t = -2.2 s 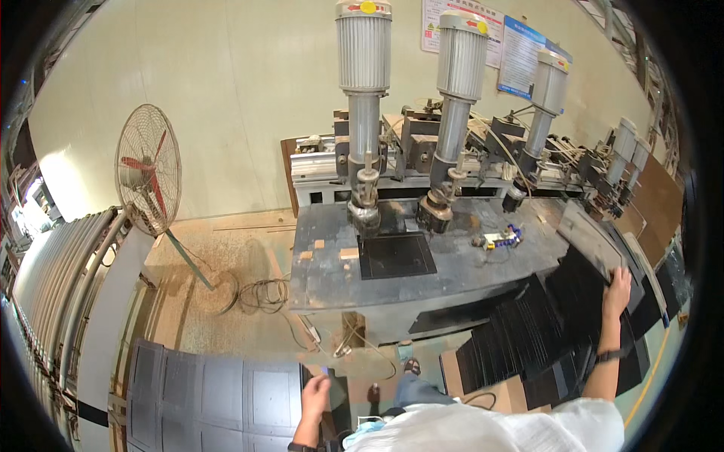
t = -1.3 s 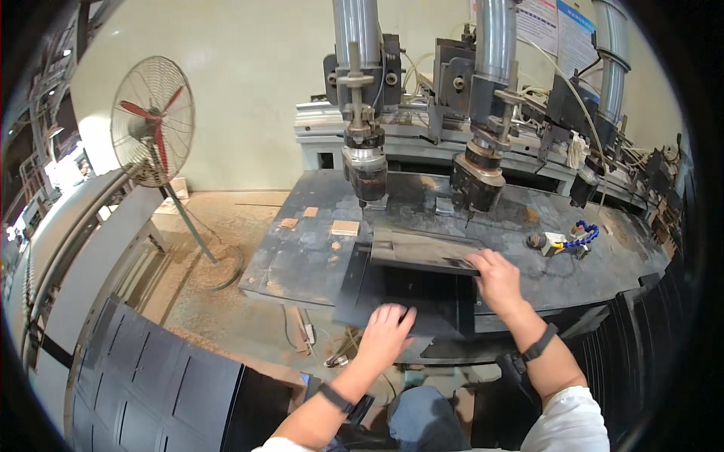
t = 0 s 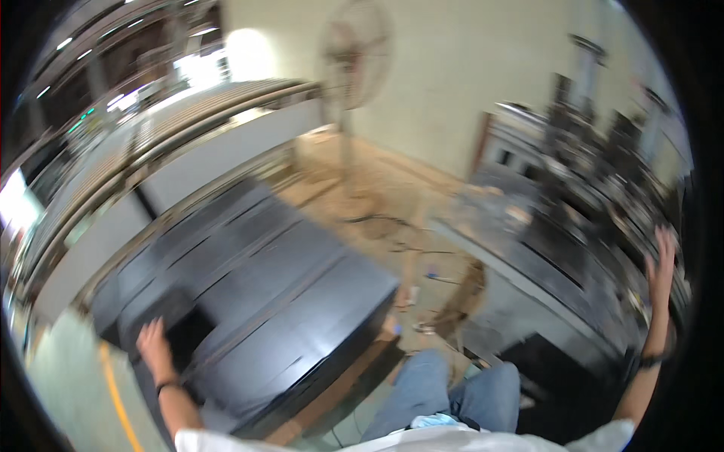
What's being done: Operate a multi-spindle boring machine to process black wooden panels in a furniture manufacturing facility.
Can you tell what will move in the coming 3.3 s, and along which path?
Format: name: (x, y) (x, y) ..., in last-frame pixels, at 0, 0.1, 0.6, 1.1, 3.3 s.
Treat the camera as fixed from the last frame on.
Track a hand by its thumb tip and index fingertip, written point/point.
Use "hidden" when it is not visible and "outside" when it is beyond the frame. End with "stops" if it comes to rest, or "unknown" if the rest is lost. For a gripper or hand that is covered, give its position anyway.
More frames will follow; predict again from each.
black wooden panel: hidden hidden hidden (661, 266) (552, 247)
left hand: (158, 336)/(158, 319) (155, 342)/(155, 325) (415, 315)/(430, 283) (549, 286)/(543, 258) (168, 339)/(163, 326)

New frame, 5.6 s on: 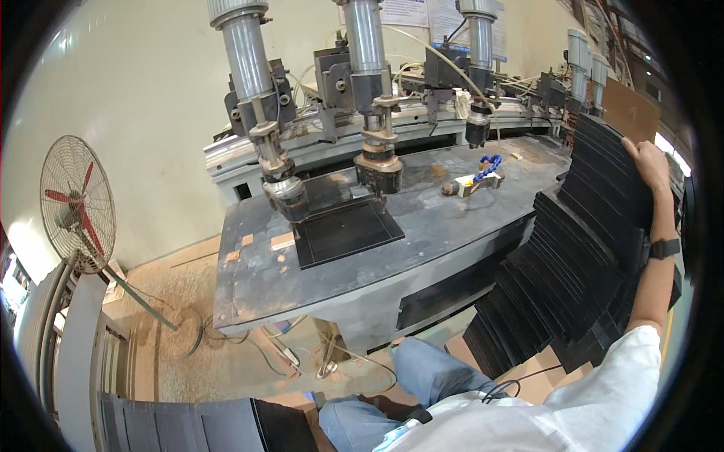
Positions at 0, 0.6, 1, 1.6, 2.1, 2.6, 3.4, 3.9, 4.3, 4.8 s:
black wooden panel: (347, 233) (337, 242) (326, 377) hidden hidden hidden hidden hidden hidden hidden
black wooden panel: (617, 138) (401, 200) (343, 231) (344, 233) (344, 233) (339, 240) outside hidden hidden hidden
black wooden panel: hidden hidden hidden hidden (617, 144) (416, 183) (335, 228) (339, 234) (339, 234) (334, 244)
right hand: (626, 155)/(641, 155) (447, 201)/(431, 193) (362, 258)/(356, 241) (394, 210)/(378, 188) (639, 171)/(651, 173) (489, 195)/(468, 182) (375, 240)/(365, 227) unknown

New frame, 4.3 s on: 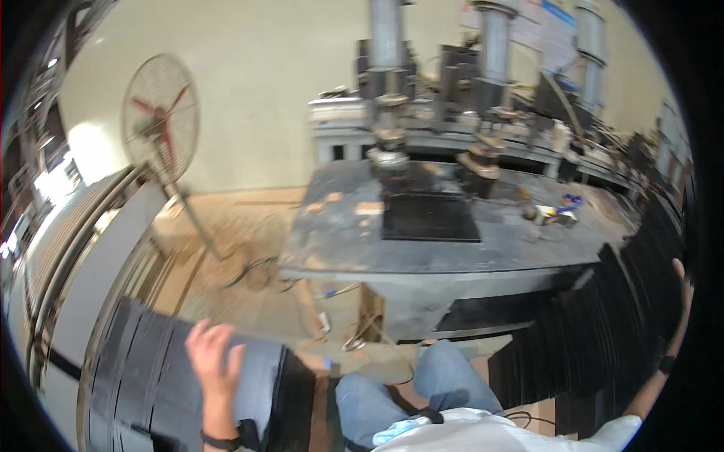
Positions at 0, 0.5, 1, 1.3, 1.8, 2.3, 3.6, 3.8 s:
black wooden panel: (429, 217) (424, 226) (351, 350) (173, 431) (140, 449) hidden (167, 437) (167, 437)
black wooden panel: hidden (526, 201) (435, 217) (430, 214) (437, 218) (437, 218) (421, 297) (423, 298)
left hand: (238, 354)/(229, 338) (451, 268)/(433, 241) (320, 392)/(328, 380) outside/(179, 450) outside (393, 295)/(392, 270) (377, 329)/(384, 322) (378, 340)/(390, 333)

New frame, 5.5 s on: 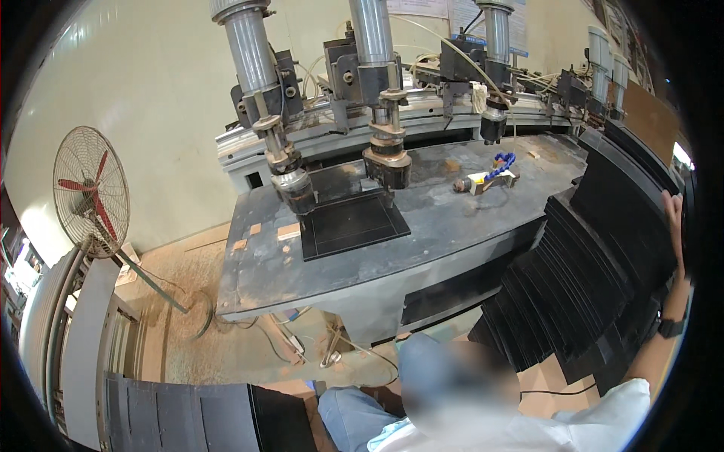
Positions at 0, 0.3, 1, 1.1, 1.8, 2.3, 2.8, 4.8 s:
black wooden panel: (353, 225) (353, 225) (308, 360) (251, 408) hidden hidden hidden hidden
black wooden panel: (633, 169) (618, 166) (362, 227) (354, 223) (354, 222) (354, 222) (358, 266) hidden
black wooden panel: hidden hidden hidden hidden hidden (618, 177) (421, 224) (345, 237)
left hand: outside (310, 301)/(306, 273) (306, 398)/(308, 386) (262, 446)/(258, 434) unknown
right hand: (666, 228)/(671, 208) (659, 217)/(662, 200) (401, 246)/(394, 227) (391, 240)/(387, 224) (542, 184)/(550, 143) (606, 198)/(604, 191) (436, 236)/(429, 225) (503, 209)/(484, 195)

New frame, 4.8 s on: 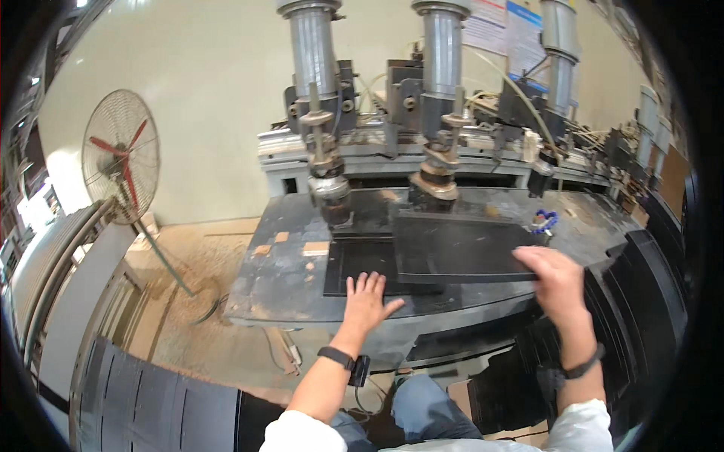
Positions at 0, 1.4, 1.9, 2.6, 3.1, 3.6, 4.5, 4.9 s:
black wooden panel: (469, 247) (390, 250) (378, 256) (201, 443) hidden hidden hidden hidden
black wooden panel: hidden hidden (541, 258) (386, 247) (387, 253) (387, 253) (305, 400) hidden
black wooden panel: hidden hidden hidden hidden hidden (656, 275) (393, 250) (382, 246)
left hand: (400, 302)/(381, 277) (121, 447)/(105, 444) (396, 289)/(376, 264) outside unknown

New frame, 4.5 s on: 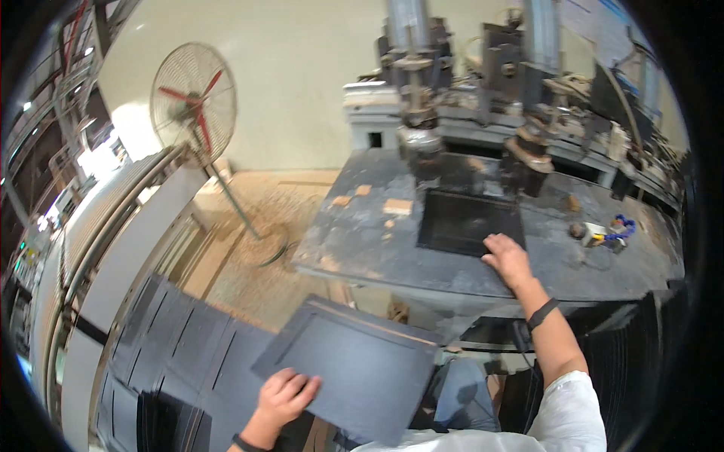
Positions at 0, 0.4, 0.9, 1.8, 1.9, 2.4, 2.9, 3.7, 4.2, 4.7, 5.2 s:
black wooden panel: (351, 367) (121, 409) (120, 410) (117, 413) (117, 413) hidden hidden hidden hidden hidden hidden
black wooden panel: (471, 224) (460, 218) (461, 224) (436, 306) (394, 345) (123, 411) hidden hidden (108, 416) hidden hidden
black wooden panel: hidden hidden hidden (493, 238) (479, 231) (459, 218) (460, 224) (431, 270) (180, 386) (117, 413) hidden
black wooden panel: hidden hidden hidden hidden hidden hidden hidden (513, 259) (461, 218) (466, 225) (466, 225)
left hand: (311, 386)/(318, 382) (132, 437)/(123, 424) (125, 417)/(112, 418) (416, 335)/(418, 316) (358, 367)/(366, 358) (132, 435)/(125, 423) unknown
right hand: (485, 262)/(489, 241) (497, 242)/(494, 220) unknown

